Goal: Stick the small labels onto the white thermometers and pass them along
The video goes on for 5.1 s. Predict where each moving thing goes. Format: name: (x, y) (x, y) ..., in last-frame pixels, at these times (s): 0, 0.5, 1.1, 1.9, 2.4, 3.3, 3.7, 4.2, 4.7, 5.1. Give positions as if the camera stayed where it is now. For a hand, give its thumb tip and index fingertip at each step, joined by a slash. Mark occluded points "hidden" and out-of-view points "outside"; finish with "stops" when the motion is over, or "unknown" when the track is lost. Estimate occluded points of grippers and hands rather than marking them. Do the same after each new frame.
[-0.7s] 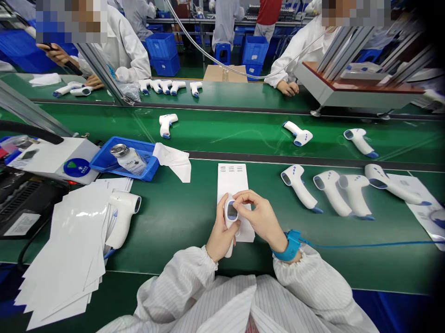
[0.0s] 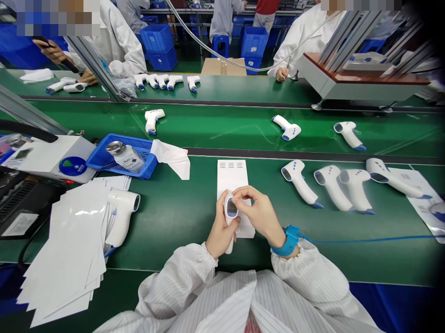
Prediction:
white and blue thermometer: (230, 218) (230, 219) (230, 219) (229, 219) (228, 220) (229, 199) (229, 216) (234, 217) (217, 190) (216, 188)
left hand: (241, 214)/(227, 191) (236, 213)/(225, 192) (231, 212)/(223, 192) (231, 212)/(223, 192) (231, 202)/(230, 194) (228, 200)/(227, 188) (227, 197)/(227, 188) (243, 228)/(234, 187) (228, 200)/(211, 167) (225, 184)/(212, 166)
right hand: (235, 199)/(234, 201) (235, 199)/(234, 201) (233, 199)/(234, 201) (232, 199)/(233, 202) (231, 198)/(235, 194) (237, 208)/(242, 204) (240, 201)/(244, 193) (238, 193)/(236, 195) (223, 200)/(216, 188) (219, 209)/(217, 188)

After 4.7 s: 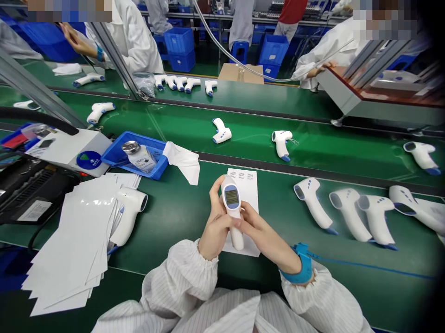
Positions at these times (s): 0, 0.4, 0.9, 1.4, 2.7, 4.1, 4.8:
white and blue thermometer: (232, 209) (231, 207) (256, 190) (302, 166) (231, 110) stops
white and blue thermometer: (222, 131) (222, 131) (222, 131) (200, 126) (209, 139) (237, 198) (237, 198)
white and blue thermometer: (282, 143) (282, 143) (282, 143) (282, 143) (281, 170) (305, 193) (305, 193)
left hand: (240, 218)/(223, 178) (238, 199)/(225, 177) (226, 189)/(237, 160) (193, 129)/(205, 122) (215, 145)/(215, 118) (245, 191)/(232, 175) (245, 196)/(233, 173)
right hand: (233, 216)/(226, 200) (228, 224)/(227, 200) (245, 213)/(243, 201) (276, 195)/(278, 172) (278, 185)/(281, 168) (250, 178)/(249, 181) (241, 181)/(241, 183)

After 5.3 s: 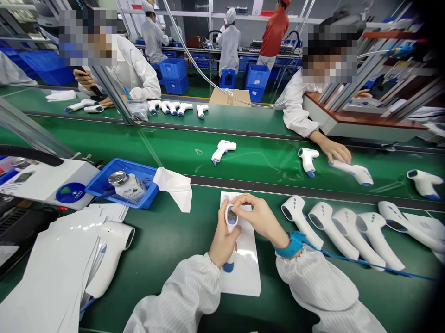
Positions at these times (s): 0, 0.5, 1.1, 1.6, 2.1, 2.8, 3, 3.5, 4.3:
white and blue thermometer: (230, 233) (231, 234) (232, 235) (230, 236) (231, 237) (221, 213) (219, 207) (215, 149) (215, 149)
white and blue thermometer: (307, 160) (307, 160) (307, 160) (307, 160) (307, 160) (307, 160) (307, 160) (253, 152) (227, 229)
right hand: (233, 208)/(234, 210) (234, 208)/(235, 211) (233, 207)/(234, 209) (230, 213)/(229, 203) (237, 200)/(231, 202) (232, 208)/(232, 205) (220, 219)/(221, 202) (245, 160)/(251, 157) (243, 205)/(240, 203)

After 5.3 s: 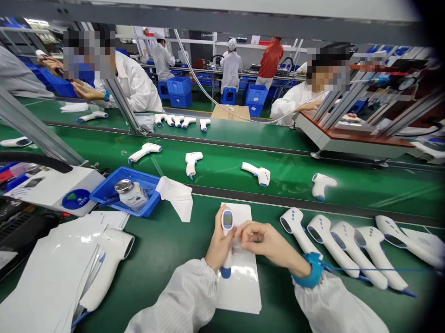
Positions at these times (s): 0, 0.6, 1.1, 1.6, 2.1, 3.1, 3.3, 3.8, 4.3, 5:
white and blue thermometer: (227, 239) (228, 238) (228, 239) (228, 240) (226, 242) (218, 237) (225, 239) (221, 223) (221, 221) (231, 241)
white and blue thermometer: (257, 173) (257, 173) (257, 173) (257, 173) (257, 173) (268, 231) (285, 240) stops
left hand: (235, 225)/(224, 205) (237, 230)/(226, 205) (238, 229)/(225, 204) (230, 225)/(225, 206) (228, 226)/(225, 207) (218, 214)/(220, 210) (223, 214)/(223, 210) (225, 219)/(222, 210) (225, 221)/(223, 211) (237, 253)/(230, 210)
right hand: (240, 243)/(243, 246) (232, 214)/(232, 216) (231, 214)/(232, 215) (230, 213)/(232, 215) (227, 208)/(231, 210) (286, 233)/(268, 212) (267, 228)/(258, 214) (234, 218)/(236, 220) (232, 229)/(235, 221) (223, 241)/(222, 207)

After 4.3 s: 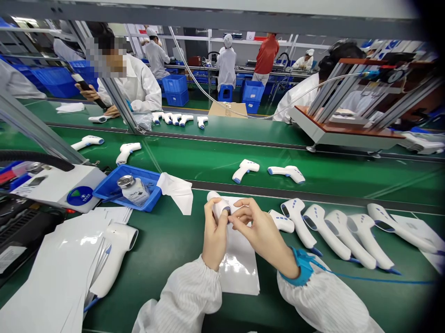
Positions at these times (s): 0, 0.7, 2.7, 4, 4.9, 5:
white and blue thermometer: (220, 207) (229, 224) (247, 154) stops
white and blue thermometer: (244, 169) (244, 169) (203, 144) (207, 229) (214, 211) (214, 209)
white and blue thermometer: (288, 172) (288, 172) hidden (290, 236) stops
left hand: (224, 209)/(221, 201) (235, 237)/(228, 199) (215, 157)/(214, 148) (220, 218)/(203, 195) (224, 204)/(212, 187) (225, 204)/(213, 187)
right hand: (231, 216)/(233, 209) (223, 227)/(221, 196) unknown

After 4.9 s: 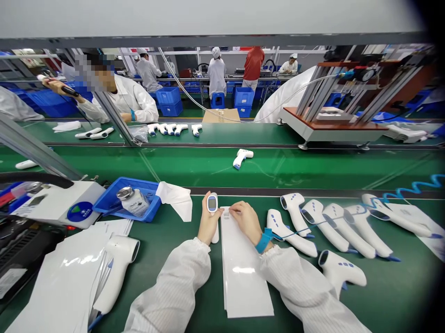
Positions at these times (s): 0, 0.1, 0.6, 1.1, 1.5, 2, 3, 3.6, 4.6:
white and blue thermometer: (213, 215) (214, 213) (215, 213) (233, 243) (235, 246) stops
left hand: (223, 207)/(210, 191) (223, 206)/(211, 191) (223, 207)/(213, 191) (242, 229)/(227, 208) (244, 234)/(232, 212) (243, 237)/(233, 213) (242, 239)/(230, 213) (237, 236)/(229, 214) (233, 242)/(229, 214)
right hand: (231, 209)/(227, 212) (230, 209)/(227, 212) (227, 214)/(226, 217) (244, 254)/(244, 256) (239, 226)/(238, 228) (238, 222)/(237, 223) (238, 222)/(237, 224) (237, 221)/(237, 223) (236, 239)/(238, 241)

